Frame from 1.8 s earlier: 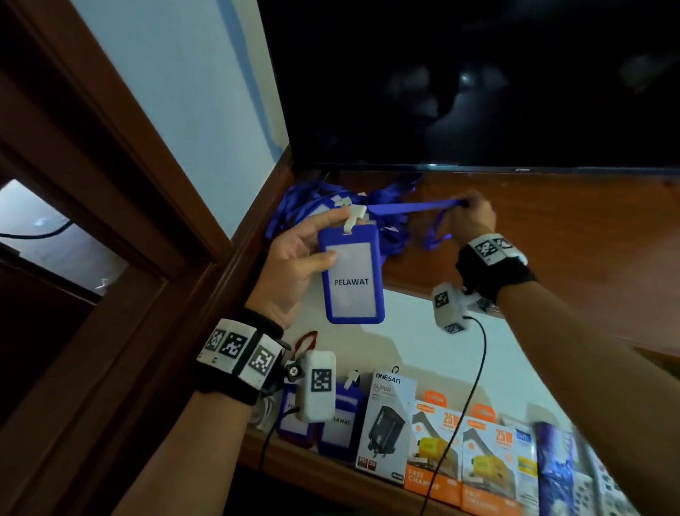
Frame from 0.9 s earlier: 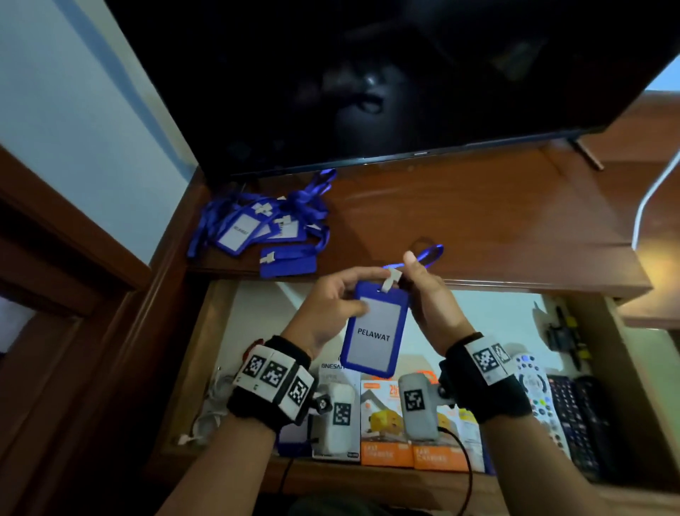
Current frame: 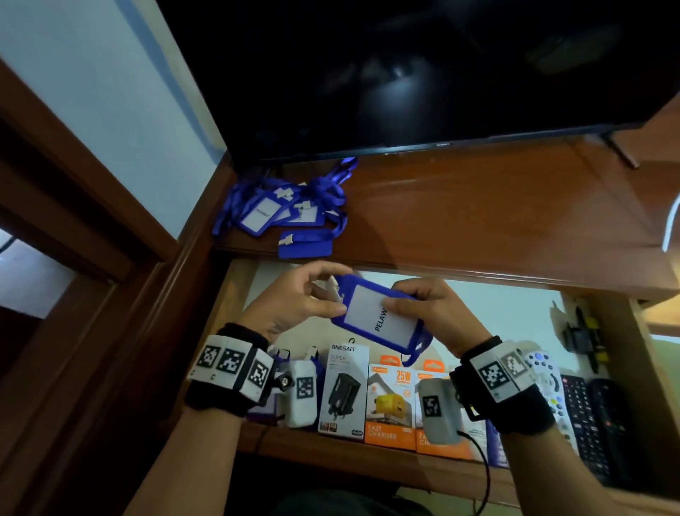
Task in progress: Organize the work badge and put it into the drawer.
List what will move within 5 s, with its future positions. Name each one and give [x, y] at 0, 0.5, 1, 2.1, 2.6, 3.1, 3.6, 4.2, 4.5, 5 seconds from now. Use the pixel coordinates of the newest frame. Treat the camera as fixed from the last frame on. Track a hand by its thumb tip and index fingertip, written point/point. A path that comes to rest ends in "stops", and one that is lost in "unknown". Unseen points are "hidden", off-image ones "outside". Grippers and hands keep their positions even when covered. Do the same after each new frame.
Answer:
blue PELAWAT badge with lanyard: [379, 315] [332, 306] [289, 247] [319, 316] [288, 271] [302, 351] [316, 326] [283, 304] [255, 336] [252, 384]
left hand: [345, 310]/[352, 272] [311, 320]/[312, 304] [279, 266]/[281, 263] [292, 312]/[306, 297] [273, 288]/[278, 283] [280, 340]/[283, 335] [291, 335]/[300, 315] [270, 315]/[275, 297] [238, 324]/[240, 321] [260, 356]/[265, 352]
right hand: [381, 301]/[395, 316] [341, 290]/[358, 303] [328, 294]/[330, 307] [322, 301]/[332, 303] [294, 315]/[296, 333] [305, 317]/[313, 326] [319, 324]/[320, 327] [294, 320]/[292, 331] [311, 278]/[303, 277] [290, 268]/[299, 231]

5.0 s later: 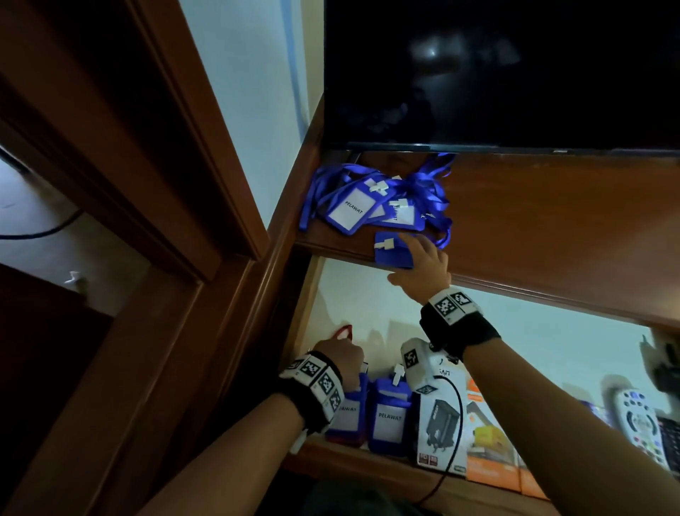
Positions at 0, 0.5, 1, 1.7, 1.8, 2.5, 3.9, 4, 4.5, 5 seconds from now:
blue PELAWAT badge with lanyard: [347, 407] [347, 411] [364, 419] stops
blue PELAWAT badge with lanyard: [399, 251] [411, 257] [458, 275] [531, 275] [529, 268] [549, 313] [525, 335] [519, 325] [508, 235] [519, 356]
left hand: [351, 374]/[350, 366] [349, 372]/[353, 352] [432, 297]/[415, 269] [537, 252]/[523, 251] [536, 241]/[545, 238] [569, 287]/[586, 276] [490, 319]/[490, 315] [481, 310]/[486, 306] [473, 245]/[460, 259] [480, 337]/[485, 333]
right hand: [391, 278]/[401, 235] [417, 278]/[413, 252] [463, 280]/[453, 273] [568, 295]/[577, 293] [584, 290]/[597, 291] [643, 272]/[581, 282] [535, 330]/[571, 359] [542, 323]/[543, 346] [518, 323]/[525, 346] [535, 310]/[554, 329]

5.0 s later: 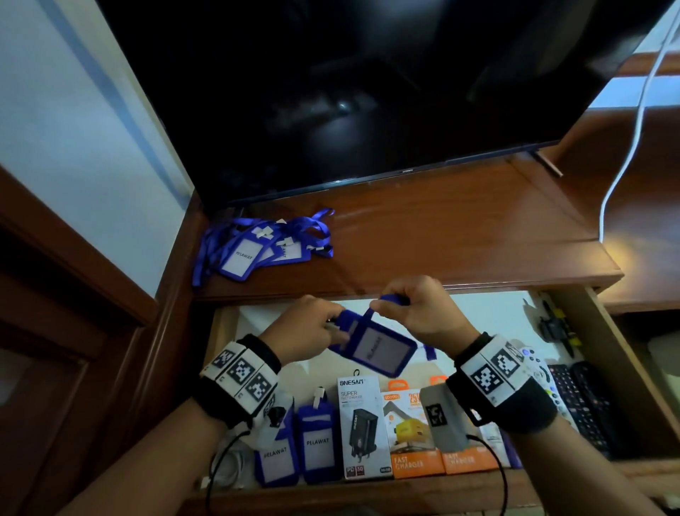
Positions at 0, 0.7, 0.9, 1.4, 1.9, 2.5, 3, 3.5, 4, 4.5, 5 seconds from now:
blue PELAWAT badge with lanyard: [373, 344] [356, 254] [342, 258] [353, 358] [332, 327] [302, 350] [313, 436] [317, 442] stops
blue PELAWAT badge with lanyard: [288, 250] [288, 250] [288, 250] [288, 250] [288, 250] [288, 250] [288, 250] [288, 250] [331, 278] [370, 262] [518, 209]
left hand: [345, 337]/[350, 332] [333, 276]/[341, 265] [321, 277]/[328, 268] [326, 354]/[325, 353] [304, 336]/[315, 317] [271, 356]/[279, 346] [305, 410]/[300, 412] [307, 411]/[317, 396] [307, 375]/[310, 350] [281, 292]/[269, 267] [285, 280]/[274, 261]
right hand: [371, 301]/[389, 312] [372, 288]/[367, 322] [348, 318]/[341, 331] [343, 320]/[351, 333] [325, 323]/[332, 328] [332, 327]/[331, 338] [308, 289]/[308, 279] [298, 292]/[298, 255] [351, 303]/[347, 281] [381, 270]/[386, 270] [527, 216]/[525, 226]

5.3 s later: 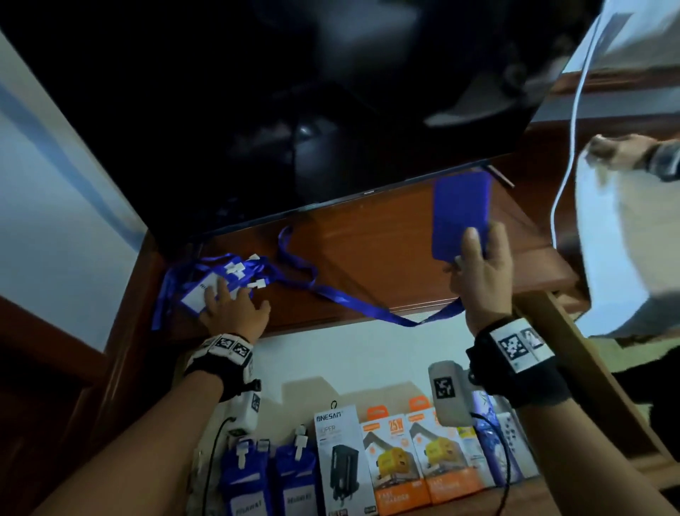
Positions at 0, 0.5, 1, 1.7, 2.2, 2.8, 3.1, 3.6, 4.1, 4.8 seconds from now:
blue PELAWAT badge with lanyard: [461, 216] [363, 351] [355, 329] [385, 408] [329, 376] [307, 458] [278, 403] [260, 412] [309, 401] [248, 437]
left hand: [267, 303]/[251, 291] [362, 338]/[366, 332] [346, 326]/[343, 311] [365, 409]/[368, 382] [292, 384]/[298, 375] [272, 437]/[268, 436] [238, 418]/[248, 388] [232, 412]/[235, 412] [270, 410]/[282, 385] [219, 429]/[217, 435]
right hand: [470, 230]/[463, 231] [392, 330]/[377, 317] [358, 335]/[355, 330] [388, 402]/[396, 397] [351, 384]/[358, 395] [293, 411]/[310, 414] [287, 409]/[289, 437] [264, 428]/[280, 455] [291, 392]/[300, 397] [267, 320]/[260, 330]

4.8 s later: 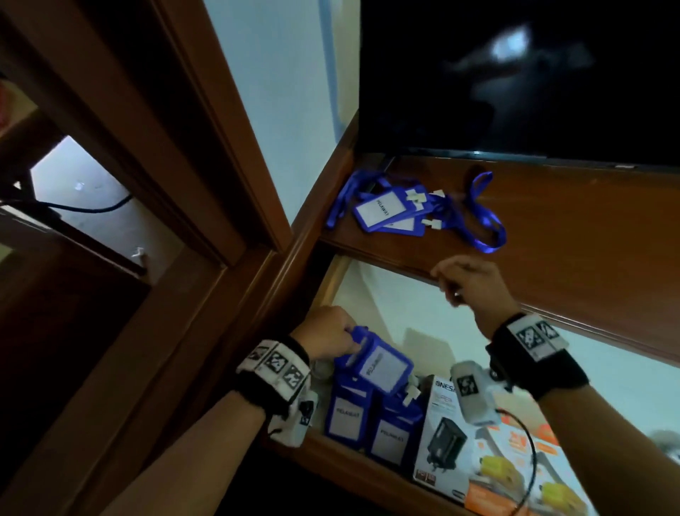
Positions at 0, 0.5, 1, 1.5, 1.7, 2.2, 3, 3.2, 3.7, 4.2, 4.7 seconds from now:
blue PELAWAT badge with lanyard: [376, 363] [346, 408] [345, 410] [352, 419] stops
blue PELAWAT badge with lanyard: [382, 209] [382, 209] [383, 214] [446, 198] [502, 212] [545, 332] [599, 329] [577, 376] [568, 405] [553, 399] [547, 300]
left hand: [358, 343]/[352, 346] [355, 370]/[353, 368] [359, 371]/[370, 357] [386, 360]/[386, 331] [410, 313]/[405, 288] [542, 310]/[539, 293] [568, 304]/[564, 289] [597, 322]/[594, 314] [567, 371]/[553, 364] [508, 372]/[518, 362] [493, 297]/[494, 289]
right hand: [442, 269]/[435, 277] [378, 225]/[386, 197] [395, 226]/[397, 206] [468, 217]/[464, 203] [520, 234]/[512, 219] [583, 341]/[571, 306] [604, 333]/[594, 316] [572, 368]/[559, 356] [556, 383]/[568, 399] [560, 370]/[564, 395] [536, 381]/[545, 392]

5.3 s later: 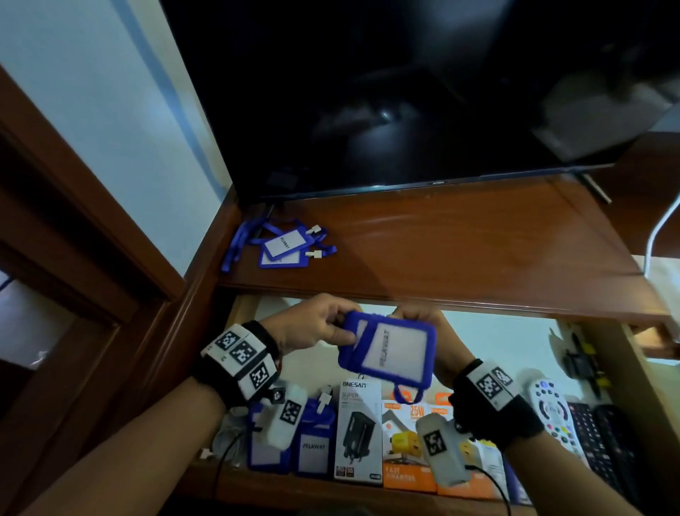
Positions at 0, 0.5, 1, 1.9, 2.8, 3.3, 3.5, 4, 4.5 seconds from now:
blue PELAWAT badge with lanyard: [388, 350] [364, 292] [377, 353] [313, 409] [306, 436] stops
blue PELAWAT badge with lanyard: [287, 243] [287, 243] [287, 243] [287, 243] [299, 249] [312, 267] [334, 259] [352, 268] [361, 214]
left hand: [360, 342]/[365, 332] [343, 301]/[342, 293] [342, 349]/[346, 345] [293, 387]/[296, 393] [306, 411]/[320, 391] [303, 372]/[307, 350] [295, 334]/[296, 324] [335, 255]/[343, 262] [345, 220]/[351, 207]
right hand: [379, 325]/[392, 333] [357, 334]/[364, 352] [361, 338]/[375, 344] [338, 284]/[333, 290] [307, 274]/[311, 248] [324, 277]/[326, 262] [343, 261]/[338, 260] [374, 262]/[363, 246] [416, 210]/[409, 207]

